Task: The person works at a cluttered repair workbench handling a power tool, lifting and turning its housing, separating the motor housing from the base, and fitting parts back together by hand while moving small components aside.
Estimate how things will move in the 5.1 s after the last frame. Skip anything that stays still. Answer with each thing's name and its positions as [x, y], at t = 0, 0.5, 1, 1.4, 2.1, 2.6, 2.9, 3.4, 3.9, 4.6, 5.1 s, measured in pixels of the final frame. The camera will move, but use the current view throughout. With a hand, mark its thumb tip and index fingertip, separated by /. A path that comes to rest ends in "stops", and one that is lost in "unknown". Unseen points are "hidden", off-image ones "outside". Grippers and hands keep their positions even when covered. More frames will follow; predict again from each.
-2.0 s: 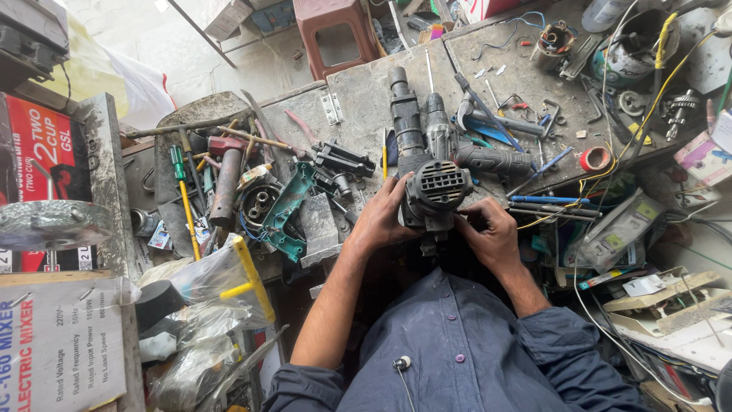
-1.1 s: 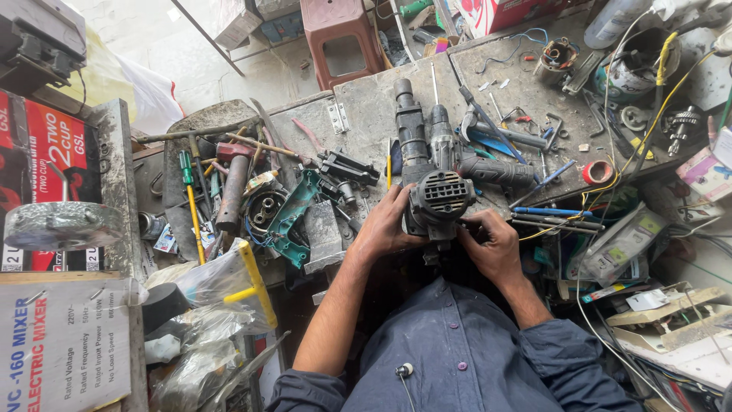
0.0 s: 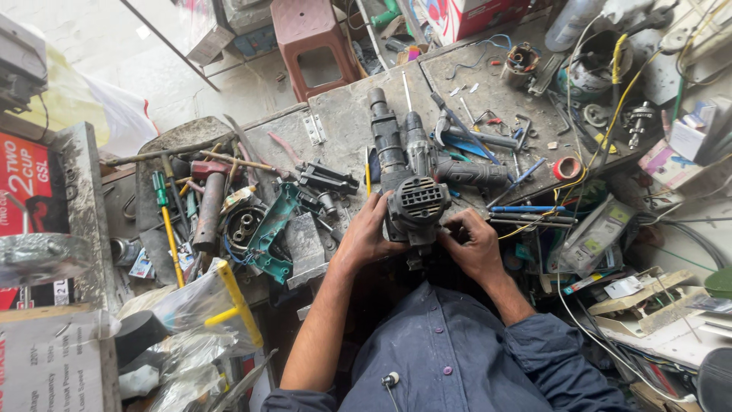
grey-black rotary hammer drill: [408, 189] [409, 189] [410, 189] [410, 189] [415, 182] [420, 182] [415, 178] [404, 178] [404, 173] [412, 175] [404, 176]
left hand: [406, 248]/[392, 189] [408, 248]/[391, 190] [410, 249]/[393, 190] [409, 248]/[393, 189] [412, 245]/[393, 184] [421, 243]/[395, 184] [422, 243]/[394, 181] [409, 238]/[394, 181] [409, 234]/[390, 181] [414, 238]/[394, 185] [409, 241]/[391, 183]
right hand: [438, 233]/[446, 222] [438, 232]/[444, 223] [440, 233]/[444, 222] [440, 233]/[444, 222] [444, 225]/[447, 215] [448, 224]/[454, 218] [442, 221]/[450, 214] [435, 222]/[440, 214] [440, 213]/[438, 207] [446, 218]/[444, 210] [436, 221]/[434, 206]

